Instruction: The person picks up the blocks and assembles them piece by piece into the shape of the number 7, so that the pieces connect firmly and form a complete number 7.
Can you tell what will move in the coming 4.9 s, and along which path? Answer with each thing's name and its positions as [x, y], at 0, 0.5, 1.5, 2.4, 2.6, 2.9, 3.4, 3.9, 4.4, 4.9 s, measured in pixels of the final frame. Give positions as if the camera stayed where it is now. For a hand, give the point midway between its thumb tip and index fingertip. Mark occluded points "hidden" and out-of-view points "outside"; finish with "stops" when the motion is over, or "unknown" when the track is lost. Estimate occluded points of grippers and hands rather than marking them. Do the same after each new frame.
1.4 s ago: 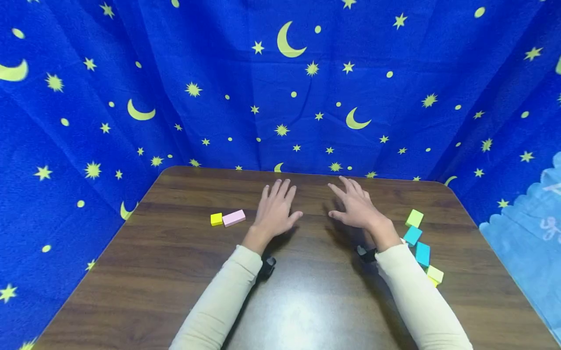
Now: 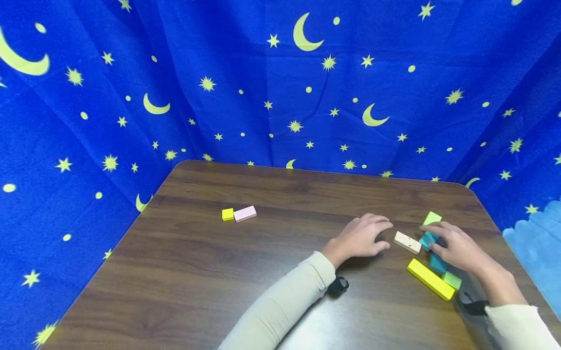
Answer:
natural wood block: [408, 242] [408, 243] [399, 248] [392, 244] [389, 241] [380, 235] [355, 231] [322, 230] [306, 244] [299, 254]
left hand: [390, 235] [400, 243] [397, 250] [389, 245] [386, 242] [376, 236] [350, 231] [318, 232] [302, 247] [296, 257]

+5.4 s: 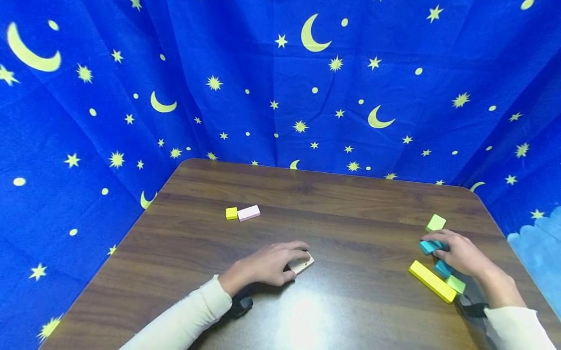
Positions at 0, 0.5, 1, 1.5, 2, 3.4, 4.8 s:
natural wood block: [303, 263] [305, 271] [311, 271] stops
teal block: [430, 246] [430, 246] [430, 246] [430, 232] [420, 205] [365, 224] [326, 253]
right hand: [426, 247] [427, 246] [427, 247] [427, 233] [417, 206] [362, 222] [323, 252]

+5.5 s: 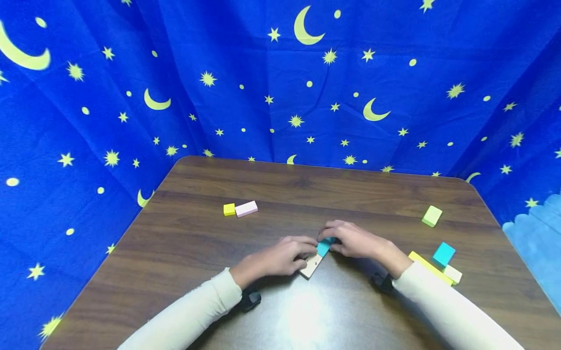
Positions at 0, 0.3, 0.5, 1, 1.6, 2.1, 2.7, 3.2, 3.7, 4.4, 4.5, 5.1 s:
right hand: [321, 246] [323, 247] [323, 247] [322, 247] [330, 243] [330, 244] [393, 218] [431, 211] [435, 216] [428, 218] [427, 217] [424, 213]

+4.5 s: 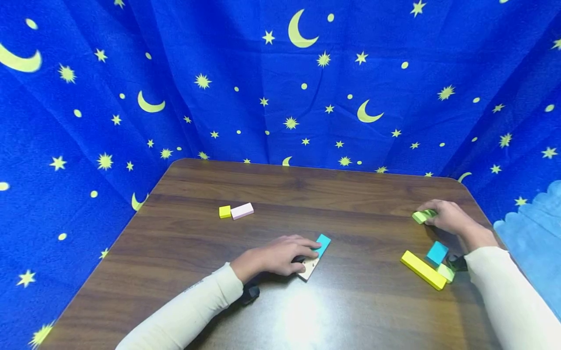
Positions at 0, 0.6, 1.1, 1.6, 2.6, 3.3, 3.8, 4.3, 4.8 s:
light green block: [423, 216] [420, 212] [392, 197] [354, 202] [333, 225] [330, 228] stops
left hand: [311, 262] [311, 261] [310, 261] [310, 261] [310, 261] [313, 259] [315, 253] stops
right hand: [421, 216] [417, 212] [387, 197] [350, 202] [329, 226] [327, 229] [325, 230] stops

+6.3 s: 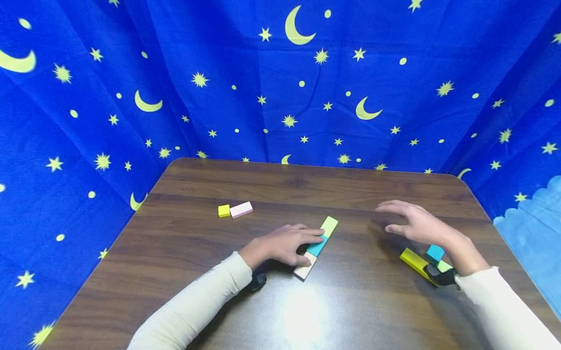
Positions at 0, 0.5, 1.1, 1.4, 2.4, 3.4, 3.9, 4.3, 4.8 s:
long yellow block: [419, 267] [419, 267] [409, 259] [411, 260] [402, 256] [385, 212] [376, 204] [363, 203] [349, 208]
right hand: [378, 220] [413, 234] [400, 258] [403, 261] [395, 257] [379, 213] [372, 204] [361, 202] [346, 207]

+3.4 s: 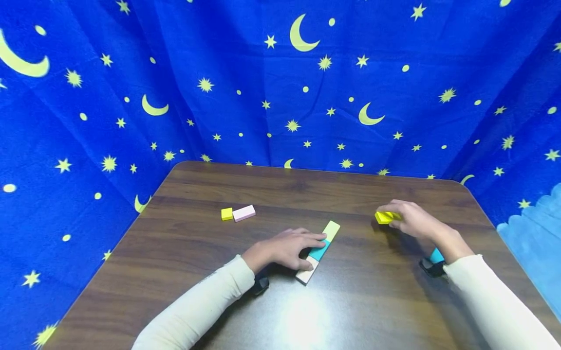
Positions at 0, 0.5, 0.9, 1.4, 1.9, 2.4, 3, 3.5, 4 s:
long yellow block: [387, 217] [379, 208] [366, 207] [351, 212] [340, 217] stops
right hand: [382, 217] [374, 208] [363, 206] [348, 212] [338, 217] stops

